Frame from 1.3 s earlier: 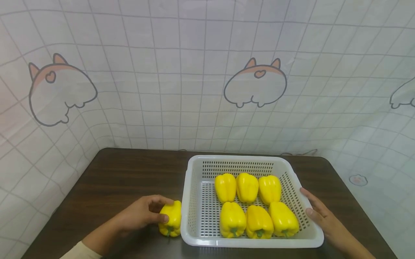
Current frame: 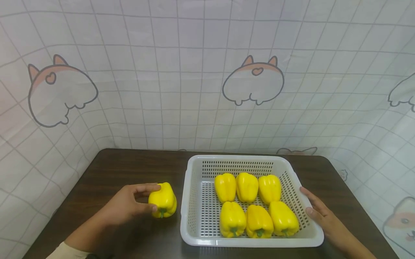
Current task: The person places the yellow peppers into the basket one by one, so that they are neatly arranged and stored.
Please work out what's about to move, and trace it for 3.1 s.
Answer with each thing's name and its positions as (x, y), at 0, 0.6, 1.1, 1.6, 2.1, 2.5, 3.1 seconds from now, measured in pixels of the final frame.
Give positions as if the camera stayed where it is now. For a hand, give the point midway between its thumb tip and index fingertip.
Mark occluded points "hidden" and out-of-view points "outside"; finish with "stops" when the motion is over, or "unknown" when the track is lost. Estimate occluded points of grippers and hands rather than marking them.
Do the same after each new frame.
yellow bell pepper: (163, 200) (168, 187) (186, 186) (198, 189) (205, 188) (208, 191) (207, 204)
left hand: (160, 194) (165, 183) (182, 182) (194, 184) (201, 185) (204, 190) (205, 194)

